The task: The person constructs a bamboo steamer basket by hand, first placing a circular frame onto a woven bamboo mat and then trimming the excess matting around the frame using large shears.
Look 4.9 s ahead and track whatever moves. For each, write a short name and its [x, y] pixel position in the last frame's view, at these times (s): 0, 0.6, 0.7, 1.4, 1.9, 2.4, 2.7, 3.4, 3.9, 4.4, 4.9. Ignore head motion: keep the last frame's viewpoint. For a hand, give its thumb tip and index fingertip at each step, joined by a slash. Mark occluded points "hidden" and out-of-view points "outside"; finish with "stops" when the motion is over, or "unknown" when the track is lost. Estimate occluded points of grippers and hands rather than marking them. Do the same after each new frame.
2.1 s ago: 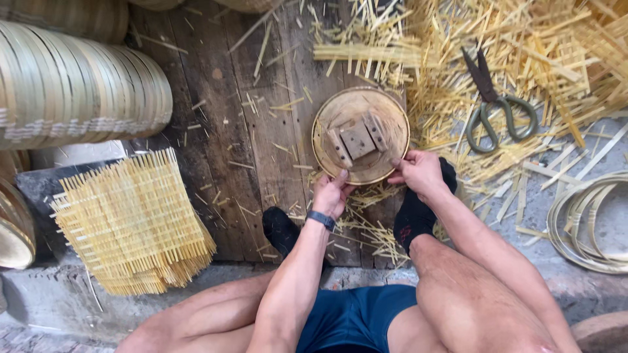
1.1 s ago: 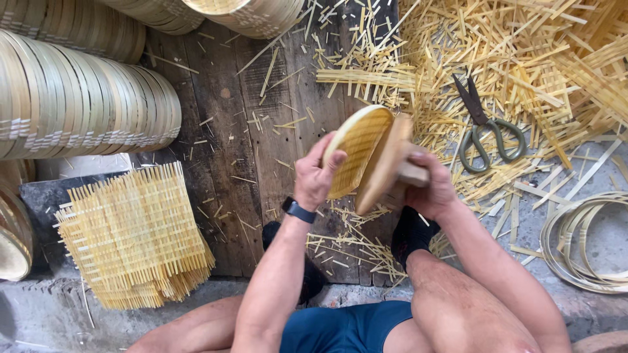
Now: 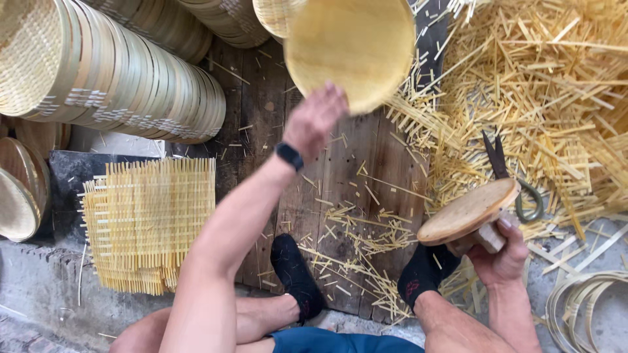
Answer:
round woven bamboo tray: [348, 49] outside outside [317, 25] stops
round wooden mold with block handle: [470, 214] [467, 218] [460, 219] [373, 187] [375, 182] hidden hidden hidden hidden hidden hidden
square woven bamboo mat: [155, 214] [155, 214] [155, 214] [155, 214] [187, 221] [386, 190] [382, 188] [380, 183] [395, 183] [389, 181] [385, 184]
thin bamboo hoop: hidden hidden hidden hidden hidden hidden hidden hidden hidden outside [563, 316]
left hand: [327, 110]/[344, 101] [309, 39]/[323, 26] [314, 40]/[321, 19] [270, 192]/[235, 170] [226, 212]/[217, 195] [373, 243]/[379, 217] [335, 190]/[325, 179] [362, 236]/[388, 202] [371, 244]/[396, 207] [367, 239]/[390, 202] [523, 292]/[538, 244]
right hand: [505, 223]/[484, 204] [502, 226]/[487, 209] [495, 226]/[477, 208] [408, 205]/[398, 207] [432, 201]/[422, 204] [424, 205]/[426, 196] [418, 204]/[424, 196] [439, 204]/[447, 197] outside outside [621, 348]/[621, 313]

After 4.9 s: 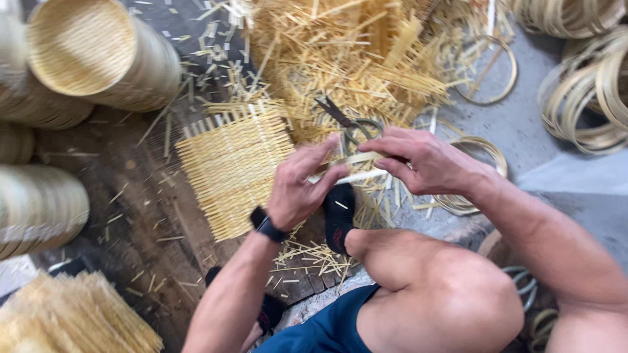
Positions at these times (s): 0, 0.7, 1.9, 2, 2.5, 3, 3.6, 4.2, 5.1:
thin bamboo hoop: [355, 168] [299, 228] [242, 183] [245, 181] [239, 171] [243, 171] [251, 175] stops
left hand: [331, 170]/[317, 137] [205, 149]/[248, 159] [179, 186]/[192, 193] [182, 186]/[194, 195] [182, 189]/[196, 192] [198, 187]/[196, 187] [213, 191]/[206, 188] [219, 193]/[214, 194] [220, 184]/[212, 181]
right hand: [386, 163]/[372, 145] [255, 184]/[247, 175] [263, 118]/[274, 136] [266, 117]/[275, 136] [279, 122]/[275, 137] [277, 150]/[277, 145] [283, 155]/[284, 147] [281, 153]/[282, 144] [264, 173]/[265, 148]

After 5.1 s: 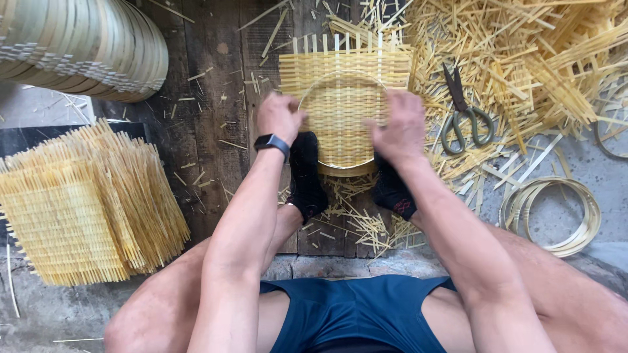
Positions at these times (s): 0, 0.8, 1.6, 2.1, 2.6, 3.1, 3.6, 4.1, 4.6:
round wooden mold with block handle: hidden hidden hidden hidden hidden hidden hidden [335, 121] [350, 110]
square woven bamboo mat: [344, 110] [357, 100] [347, 119] [349, 123] [351, 124] [347, 128] [352, 120] [339, 117] [355, 107]
thin bamboo hoop: [343, 121] [355, 109] [348, 118] [350, 122] [354, 123] [347, 127] [353, 121] hidden hidden
large green-handled shears: [462, 111] [462, 111] [462, 111] [462, 111] [462, 111] [462, 111] [462, 111] [446, 118] [455, 143]
left hand: [307, 110]/[299, 102] [348, 68]/[348, 64] [350, 64]/[341, 77] [330, 54]/[324, 53] [307, 98]/[306, 105] [315, 78]/[313, 86] [354, 93]/[341, 86] [330, 172]/[321, 149] [363, 133]/[338, 82]
right hand: [363, 128]/[380, 101] [325, 160]/[325, 123] [372, 72]/[370, 81] [349, 51]/[342, 62] [311, 77]/[329, 80] [380, 62]/[381, 66] [542, 177]/[545, 173] [439, 148]/[462, 131] [436, 163]/[445, 165]

